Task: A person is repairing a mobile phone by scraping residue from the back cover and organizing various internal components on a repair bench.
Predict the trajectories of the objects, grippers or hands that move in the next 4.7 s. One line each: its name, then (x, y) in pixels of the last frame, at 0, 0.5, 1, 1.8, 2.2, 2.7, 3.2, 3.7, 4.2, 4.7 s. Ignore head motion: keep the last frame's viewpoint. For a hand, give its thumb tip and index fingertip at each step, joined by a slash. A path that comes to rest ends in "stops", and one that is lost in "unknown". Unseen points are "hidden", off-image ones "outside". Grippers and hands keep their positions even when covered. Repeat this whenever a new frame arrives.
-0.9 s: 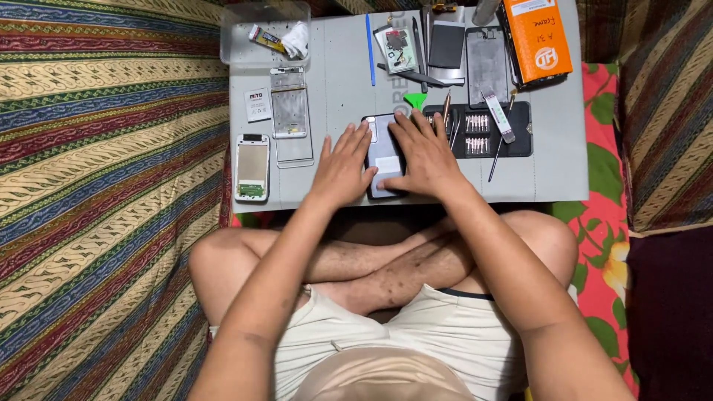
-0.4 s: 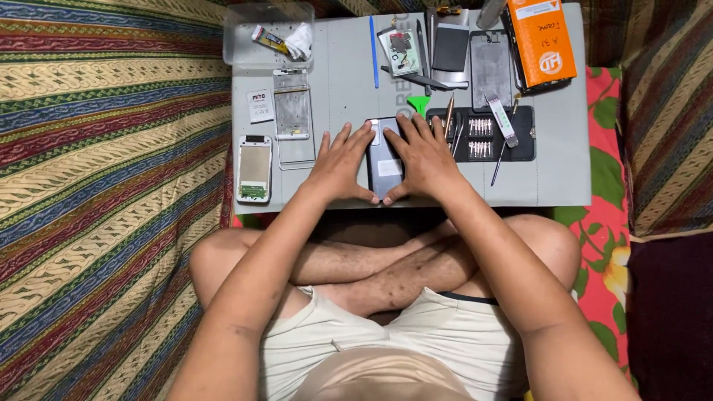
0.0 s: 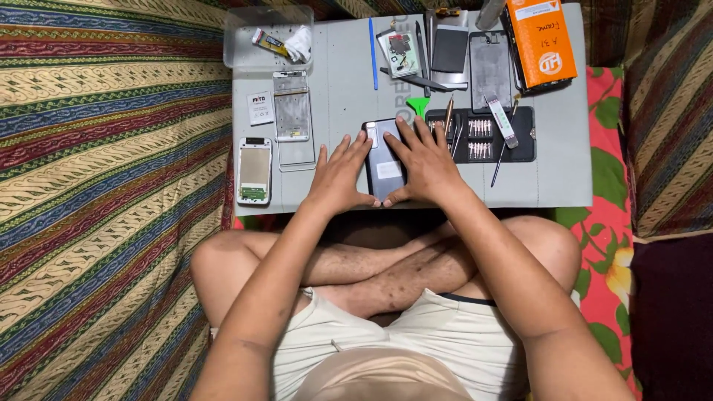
dark smartphone: (385, 160) (383, 163) (376, 151) (380, 139) (366, 138) (348, 76) (343, 57) stops
thin phone bezel frame: (294, 133) (294, 133) (294, 133) (294, 133) (294, 133) (294, 133) (297, 125) (300, 117) (303, 110) (347, 56)
left hand: (376, 205)/(367, 142) (369, 202)/(368, 169) (353, 178)/(348, 160) (354, 147)/(351, 146) (368, 163)/(351, 147) (334, 100)/(329, 84) (326, 107)/(298, 78) (308, 122)/(277, 92) (321, 116)/(289, 88) (363, 62)/(339, 50)
right hand: (383, 209)/(388, 137) (381, 215)/(379, 158) (378, 192)/(373, 145) (410, 148)/(406, 143) (396, 153)/(390, 156) (382, 161)/(383, 143) (382, 159)/(375, 149) stops

